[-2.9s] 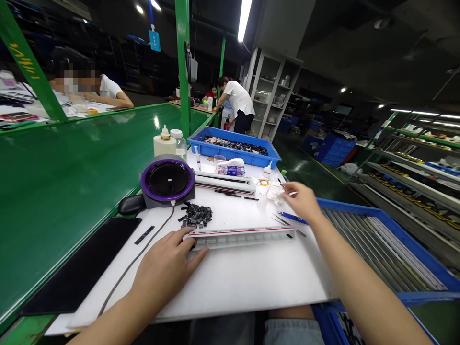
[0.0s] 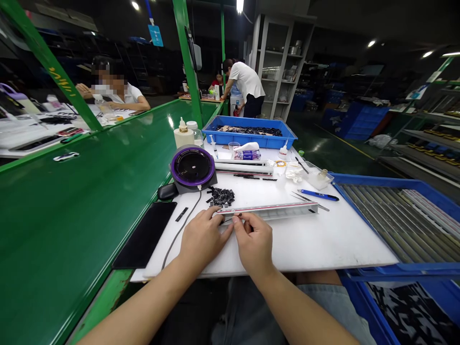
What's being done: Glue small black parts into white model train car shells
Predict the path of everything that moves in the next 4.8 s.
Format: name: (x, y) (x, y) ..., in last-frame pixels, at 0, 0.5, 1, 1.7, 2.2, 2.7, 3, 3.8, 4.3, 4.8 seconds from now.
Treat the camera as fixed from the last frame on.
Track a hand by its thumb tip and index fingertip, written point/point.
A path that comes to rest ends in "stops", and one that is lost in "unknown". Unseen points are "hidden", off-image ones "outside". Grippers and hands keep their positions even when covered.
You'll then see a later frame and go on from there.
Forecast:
white model train car shell with red stripe: (266, 211) (258, 213) (260, 212) (260, 211) (263, 212) (264, 213) (263, 212) (255, 167) (262, 217) (261, 217)
thin metal applicator needle: (231, 216) (293, 187) (331, 166) hidden hidden hidden hidden hidden hidden hidden
left hand: (230, 221)/(224, 220) (232, 220)/(224, 219) (231, 220)/(223, 219) (231, 223)/(223, 220) (230, 222)/(221, 224) (230, 222)/(221, 223) (230, 222)/(222, 223) (282, 188)/(272, 166) (275, 222)/(274, 212) (271, 177)/(270, 178)
right hand: (237, 217)/(235, 222) (307, 189)/(303, 189) (339, 157)/(337, 161) (300, 213)/(298, 198) (303, 215)/(304, 198) (303, 215)/(303, 198) (303, 215)/(303, 198) (311, 201)/(309, 189) (315, 197)/(311, 199) (307, 214)/(305, 211)

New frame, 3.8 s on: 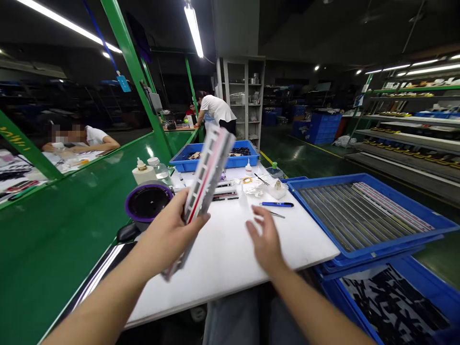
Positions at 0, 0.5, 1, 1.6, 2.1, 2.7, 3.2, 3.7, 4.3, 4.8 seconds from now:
white model train car shell with red stripe: (201, 196) (226, 239) (222, 239) (219, 236) (215, 240) stops
black plastic parts strip: hidden hidden (234, 196) (242, 204) (272, 204) (269, 278) (254, 311) outside (180, 233) hidden
small black rectangular part: hidden hidden hidden hidden hidden hidden hidden hidden (269, 239) (260, 229)
left hand: (211, 214)/(206, 196) (227, 243)/(231, 232) (235, 197)/(235, 198) (238, 208)/(236, 210) (270, 207)/(276, 208) (264, 280)/(264, 285) unknown
right hand: (249, 217)/(251, 206) (263, 211)/(261, 213) (261, 227)/(257, 226) (258, 222)/(254, 209) (279, 198)/(277, 203) (280, 276)/(276, 274) (270, 260)/(265, 251) (233, 337)/outside (275, 240)/(270, 241) (266, 233)/(264, 237)

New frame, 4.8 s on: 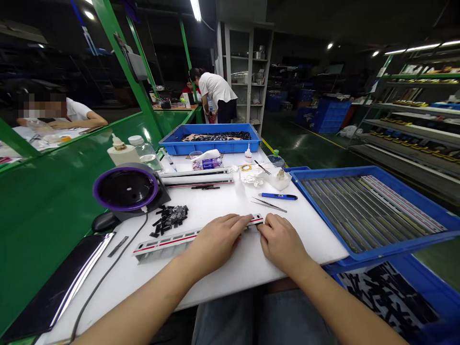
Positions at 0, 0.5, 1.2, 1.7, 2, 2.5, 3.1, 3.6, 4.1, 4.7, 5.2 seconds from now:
white model train car shell with red stripe: (200, 239) (186, 243) (178, 234) stops
translucent white glue squeeze bottle: (240, 189) (240, 189) (245, 180) (276, 172) (270, 182) (259, 193) (260, 193) (259, 192) (260, 190) (261, 189) (275, 179)
small black rectangular part: (258, 226) (246, 221) (238, 211) stops
left hand: (236, 236)/(254, 218) (226, 234)/(240, 228) (231, 219)/(242, 218) (232, 217)/(243, 217) (233, 219)/(242, 216) (233, 220)/(242, 218) (233, 220)/(242, 218) (232, 221)/(242, 218) (232, 221)/(241, 218) (232, 220)/(242, 218) (234, 217)/(243, 216)
right hand: (265, 232)/(262, 235) (265, 227)/(259, 224) (242, 182)/(241, 177) (275, 171)/(270, 169) (264, 175)/(260, 185) (247, 189)/(259, 205) (248, 188)/(252, 203) (248, 189)/(251, 202) (249, 187)/(253, 202) (250, 186)/(253, 200) (273, 169)/(264, 182)

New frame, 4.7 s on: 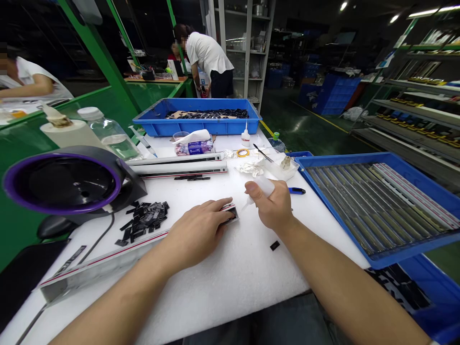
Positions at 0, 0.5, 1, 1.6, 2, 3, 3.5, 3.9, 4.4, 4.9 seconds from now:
white model train car shell with red stripe: (147, 248) (148, 250) (144, 254) (140, 253) (138, 251) (147, 249) stops
translucent white glue squeeze bottle: (262, 188) (283, 174) (260, 166) (242, 182) stops
thin metal applicator needle: hidden hidden hidden hidden (283, 157) (242, 202) (238, 202) (239, 202) (322, 137) (285, 158)
right hand: (247, 183)/(251, 200) (281, 158)/(266, 176) (255, 169)/(257, 160) (264, 167)/(266, 156) (289, 151)/(291, 152) (246, 184)/(253, 188) (238, 191)/(244, 192) (238, 191)/(244, 193) (320, 136)/(320, 140) (285, 156)/(290, 146)

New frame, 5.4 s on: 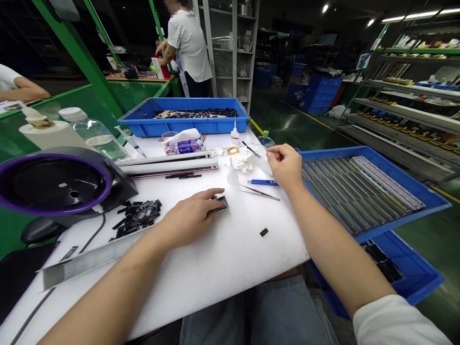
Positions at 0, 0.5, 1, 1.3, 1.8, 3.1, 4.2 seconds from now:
white model train car shell with red stripe: (140, 241) (136, 247) (131, 257) (155, 243) (233, 237) (223, 249) (224, 239)
small black rectangular part: (264, 232) (264, 232) (274, 241) (276, 241) (298, 229) hidden hidden
small black rectangular part: (222, 203) (223, 208) (225, 215) (226, 213) hidden hidden hidden
left hand: (218, 212)/(227, 210) (217, 219)/(226, 211) (200, 237)/(214, 225) (135, 264)/(148, 233) (217, 235)/(229, 217) (146, 290)/(159, 275) (161, 271)/(171, 258)
right hand: (271, 155)/(267, 154) (270, 219)/(266, 216) (269, 237)/(262, 237) (274, 235)/(265, 237) (310, 241)/(303, 233) (198, 283)/(183, 278) (228, 179)/(228, 174)

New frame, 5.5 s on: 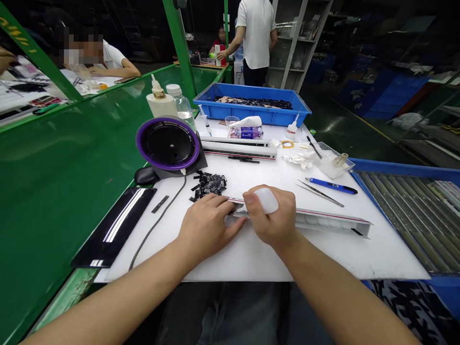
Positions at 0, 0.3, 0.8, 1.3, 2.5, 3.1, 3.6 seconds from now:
white model train car shell with red stripe: (295, 218) (296, 217) (296, 217) (295, 216) (297, 217) (295, 215) (273, 213)
translucent white glue squeeze bottle: (264, 200) (264, 199) (263, 199) (264, 198) (268, 196) (289, 194) (324, 148)
right hand: (246, 195)/(245, 205) (245, 192)/(247, 206) (246, 192)/(247, 207) (246, 191)/(248, 207) (249, 190)/(259, 210) (275, 182)/(266, 196) (333, 145)/(320, 140)

